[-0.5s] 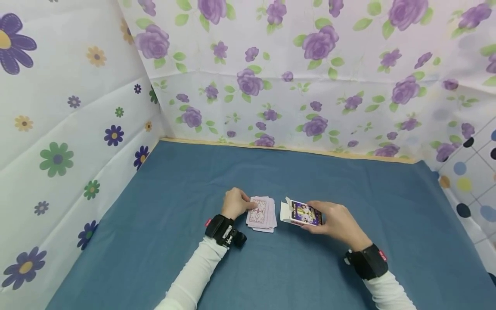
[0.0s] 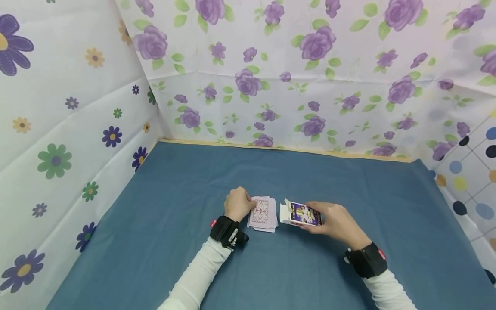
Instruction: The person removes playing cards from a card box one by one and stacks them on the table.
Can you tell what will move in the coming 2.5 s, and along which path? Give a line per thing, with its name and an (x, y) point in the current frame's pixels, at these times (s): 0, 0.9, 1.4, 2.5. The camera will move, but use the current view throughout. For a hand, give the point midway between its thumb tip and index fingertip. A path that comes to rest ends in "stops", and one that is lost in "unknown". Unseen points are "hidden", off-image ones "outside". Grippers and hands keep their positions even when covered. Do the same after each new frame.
left hand: (250, 203) (292, 214) (290, 209) (289, 216)
right hand: (299, 214) (297, 214) (300, 204) (300, 217)

